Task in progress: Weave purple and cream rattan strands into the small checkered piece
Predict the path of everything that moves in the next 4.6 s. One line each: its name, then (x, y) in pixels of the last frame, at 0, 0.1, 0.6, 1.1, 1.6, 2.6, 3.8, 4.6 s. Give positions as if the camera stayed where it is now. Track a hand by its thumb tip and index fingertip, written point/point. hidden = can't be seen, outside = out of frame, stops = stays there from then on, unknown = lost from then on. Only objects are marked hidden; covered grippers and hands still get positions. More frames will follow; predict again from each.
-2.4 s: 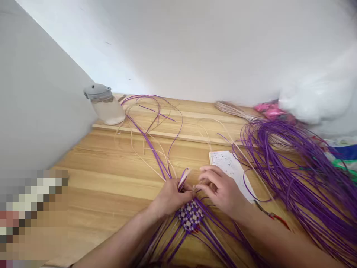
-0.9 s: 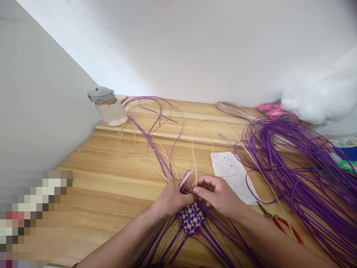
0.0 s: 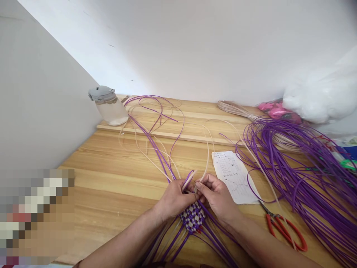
right hand: (195, 182)/(199, 185) (199, 184)/(201, 189) (209, 207)/(209, 216) (210, 220)/(207, 215) (217, 201)/(220, 206) (202, 190)/(200, 191) (214, 206)/(215, 213) (198, 191)/(190, 191)

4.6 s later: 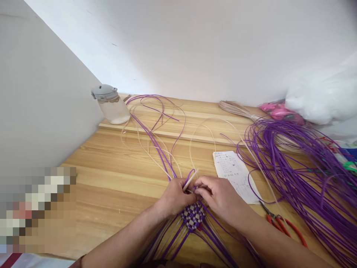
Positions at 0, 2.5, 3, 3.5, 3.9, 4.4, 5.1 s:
left hand: (198, 197)/(199, 196) (199, 197)/(198, 197) (198, 198)/(198, 198) (201, 200)/(198, 200) (201, 203)/(197, 201) (202, 202)/(201, 194) (202, 190)/(193, 197)

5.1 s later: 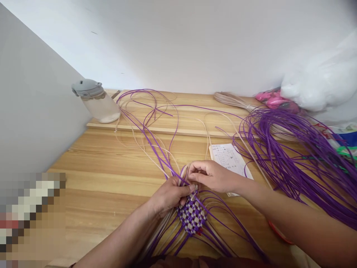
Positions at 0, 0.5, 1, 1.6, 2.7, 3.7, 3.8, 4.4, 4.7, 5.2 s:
purple and cream checkered weaving with trailing strands: (192, 216) (192, 215) (194, 215) (192, 213) (192, 212) (191, 212) (191, 211) (190, 209) stops
left hand: (198, 186)/(189, 193) (198, 187)/(187, 195) (199, 187)/(190, 197) (196, 185)/(185, 195) (196, 185)/(192, 194) (195, 185)/(191, 193) (194, 184)/(191, 191) (193, 182)/(191, 189) (194, 184)/(190, 191) (190, 181)/(189, 188)
right hand: (190, 179)/(192, 184) (203, 187)/(204, 192) (203, 191)/(208, 197) (203, 188)/(200, 192) (201, 192)/(204, 189) (195, 175)/(199, 181) (195, 165)/(202, 170) (201, 190)/(201, 193) (195, 180)/(197, 182) (195, 191)/(202, 201)

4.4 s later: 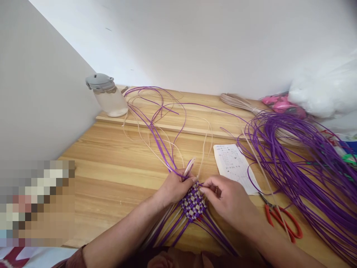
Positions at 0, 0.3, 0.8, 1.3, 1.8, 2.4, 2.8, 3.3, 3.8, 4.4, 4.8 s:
left hand: (197, 177)/(194, 185) (198, 179)/(194, 186) (194, 177)/(193, 184) (193, 177)/(191, 184) (192, 177)/(192, 183) (195, 180)/(194, 187) (196, 180)/(195, 187) (195, 181)/(194, 187) (195, 177)/(190, 186) (191, 170)/(188, 183) (186, 167)/(185, 177)
right hand: (204, 186)/(205, 189) (199, 176)/(201, 179) (199, 186)/(205, 196) (199, 192)/(202, 198) (192, 195)/(193, 203) (193, 196)/(197, 203) (200, 179)/(201, 184) (196, 147)/(202, 154) (198, 178)/(200, 184) (190, 179)/(197, 184) (193, 180)/(197, 185)

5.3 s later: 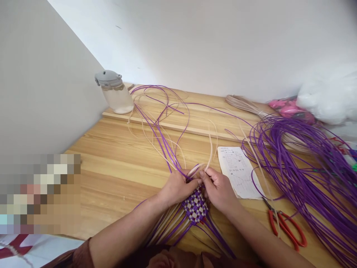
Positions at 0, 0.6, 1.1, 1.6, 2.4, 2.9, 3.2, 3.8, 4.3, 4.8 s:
purple and cream checkered weaving with trailing strands: (196, 206) (198, 205) (194, 199) (197, 210) (205, 226) (205, 226) (205, 226) (205, 226) (205, 226) (206, 232)
left hand: (201, 180)/(201, 186) (203, 180)/(202, 188) (194, 172)/(196, 174) (193, 167)/(186, 159) (212, 199)/(206, 201) (199, 184)/(198, 190) (195, 184)/(192, 187) (135, 159)/(141, 164) (159, 178)/(159, 175) (194, 203)/(199, 207)
right hand: (200, 172)/(203, 182) (204, 164)/(205, 175) (203, 181)/(210, 190) (197, 179)/(197, 183) (198, 176)/(189, 175) (195, 175)/(194, 179) (199, 174)/(197, 179) unknown

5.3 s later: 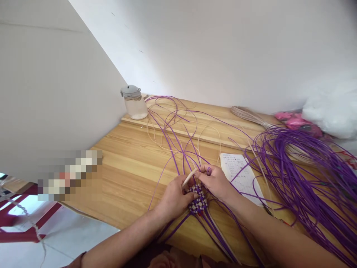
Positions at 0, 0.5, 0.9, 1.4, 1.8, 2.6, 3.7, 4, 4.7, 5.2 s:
purple and cream checkered weaving with trailing strands: (197, 199) (199, 203) (203, 207) (206, 209) (203, 205) (204, 206) (202, 207) (202, 209) stops
left hand: (196, 194)/(195, 184) (195, 195)/(197, 190) (193, 191)/(192, 190) (205, 200)/(202, 193) (195, 194)/(193, 191) (205, 198)/(199, 191) (202, 193)/(201, 195) (204, 196)/(203, 194) (201, 191)/(201, 195) (204, 190)/(199, 196)
right hand: (194, 171)/(196, 176) (201, 176)/(190, 172) (198, 174)/(190, 170) (200, 177)/(192, 171) (200, 177)/(202, 181) (198, 175)/(199, 170) (216, 184)/(207, 183) unknown

